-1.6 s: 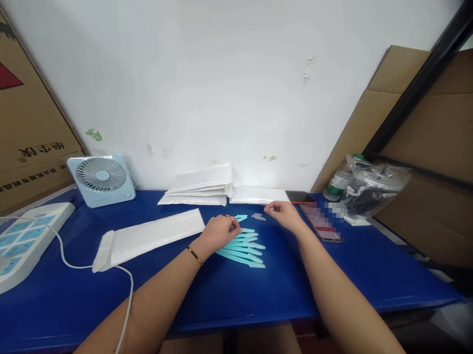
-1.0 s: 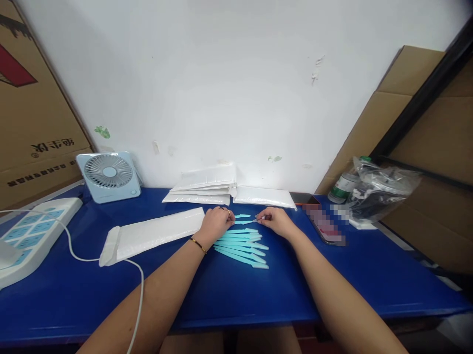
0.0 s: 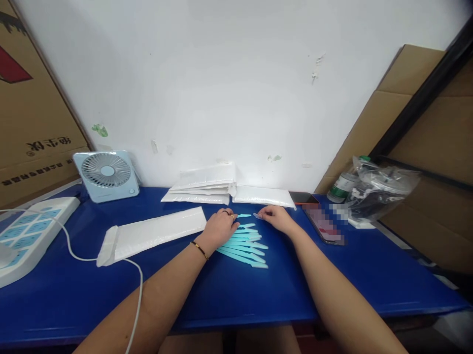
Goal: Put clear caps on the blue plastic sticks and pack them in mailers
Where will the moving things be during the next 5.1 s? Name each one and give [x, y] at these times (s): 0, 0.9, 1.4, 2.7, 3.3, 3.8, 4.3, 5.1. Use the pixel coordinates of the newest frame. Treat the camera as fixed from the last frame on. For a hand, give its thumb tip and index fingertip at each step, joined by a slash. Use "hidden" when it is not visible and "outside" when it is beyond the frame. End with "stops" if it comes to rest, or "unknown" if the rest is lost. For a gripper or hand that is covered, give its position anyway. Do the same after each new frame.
white bubble mailer: [154, 233] [154, 233] [154, 233] [154, 233] [153, 234] [205, 218] [224, 240] [246, 254]
bunch of blue plastic sticks: [244, 247] [244, 247] [244, 244] [255, 265] [298, 258] [273, 258] [288, 246] [314, 235]
left hand: [239, 223]/[238, 218] [241, 226]/[241, 221] [245, 256]/[243, 222] [271, 261]/[262, 262] [194, 233]/[184, 210] [192, 207]/[190, 200] unknown
right hand: [259, 215]/[257, 217] [253, 219]/[251, 219] [247, 239]/[244, 218] [245, 244]/[235, 218] [283, 246]/[283, 249] [255, 251]/[254, 236] [269, 238]/[277, 242] [314, 215]/[301, 220]

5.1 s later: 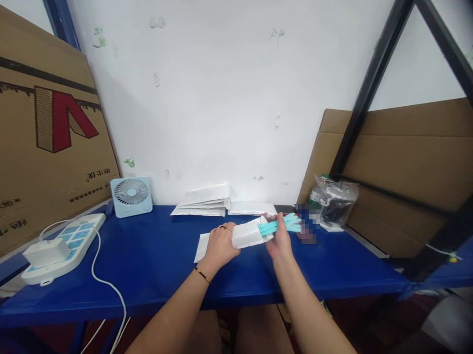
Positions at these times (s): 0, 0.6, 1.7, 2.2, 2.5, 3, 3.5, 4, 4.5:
white bubble mailer: [235, 237] [229, 220] [254, 204] stops
white bubble mailer: [206, 193] [206, 193] [206, 193] [204, 191] [203, 193] [222, 202] [225, 197] [202, 193] [184, 231]
left hand: [237, 245]/[237, 231] [239, 227]/[235, 211] [205, 205]/[213, 207] [208, 208]/[217, 211] [199, 203]/[212, 201] [216, 189]/[211, 184] [219, 181]/[217, 178] [193, 178]/[191, 175] [220, 240]/[219, 219]
right hand: [278, 212]/[273, 218] [245, 184]/[238, 182] [275, 195]/[275, 197] [225, 187]/[227, 189] [229, 190]/[228, 188] [245, 215]/[238, 214] [243, 212]/[243, 219] [257, 213]/[259, 223] [251, 219]/[253, 221]

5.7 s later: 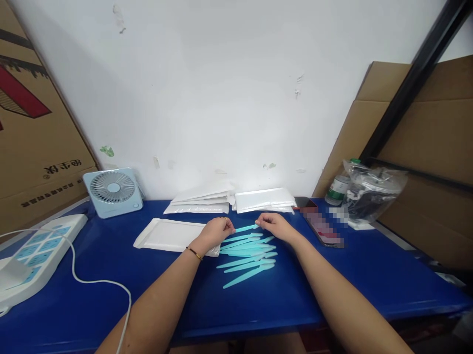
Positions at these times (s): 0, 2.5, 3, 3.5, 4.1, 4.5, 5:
left hand: [233, 231]/[231, 232] [234, 229]/[235, 226] [247, 253]/[243, 247] [241, 234]/[239, 240] [235, 227]/[234, 231] [241, 232]/[240, 232] [235, 227]/[232, 231]

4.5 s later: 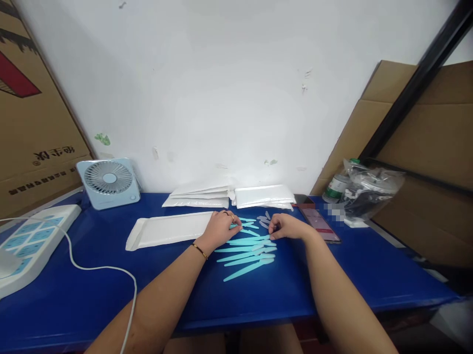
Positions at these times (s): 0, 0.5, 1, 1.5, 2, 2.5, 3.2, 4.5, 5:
left hand: [242, 227]/[240, 227] [236, 222]/[232, 226] [240, 230]/[240, 219] [234, 210]/[241, 220] [235, 220]/[234, 223] [246, 228]/[243, 231] [244, 232]/[242, 231] [251, 237]/[245, 236] [246, 247]/[242, 240]
right hand: [272, 240]/[271, 235] [269, 225]/[270, 224] [265, 246]/[266, 240] [263, 230]/[264, 228] [269, 223]/[270, 222] [261, 234]/[262, 232] [265, 232]/[265, 231] [264, 242]/[265, 238] [265, 226]/[265, 225]

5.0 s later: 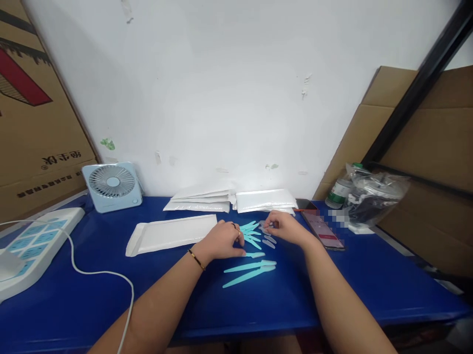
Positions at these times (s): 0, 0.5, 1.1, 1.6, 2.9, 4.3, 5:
blue plastic stick: [249, 275] [249, 275] [249, 275] [249, 275] [241, 218] [248, 259] [248, 259]
left hand: [246, 252]/[242, 245] [243, 234]/[238, 235] [246, 249]/[245, 251] [249, 242]/[243, 231] [236, 220]/[238, 228] [246, 243]/[245, 238] [236, 232]/[235, 232]
right hand: [265, 231]/[266, 230] [262, 232]/[263, 234] [266, 238]/[263, 235] [266, 225]/[267, 222] [267, 215]/[265, 212] [271, 245]/[270, 241] [268, 234]/[264, 234]

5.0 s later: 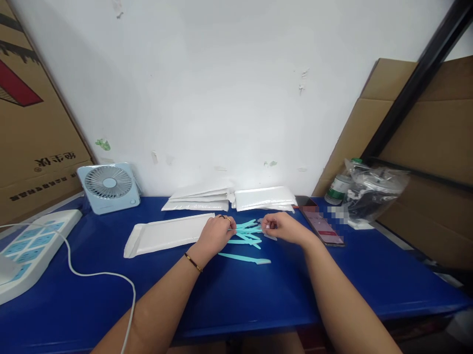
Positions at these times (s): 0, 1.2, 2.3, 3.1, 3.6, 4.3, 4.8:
left hand: [235, 231]/[234, 231] [239, 238]/[243, 241] [240, 234]/[238, 234] [246, 242]/[242, 243] [238, 234]/[235, 235] [238, 236]/[237, 238] [238, 233]/[239, 230]
right hand: [267, 232]/[264, 232] [273, 235]/[272, 233] [266, 231]/[266, 229] [264, 232]/[263, 230] [266, 232]/[266, 230] [265, 236]/[265, 236] [276, 225]/[275, 225]

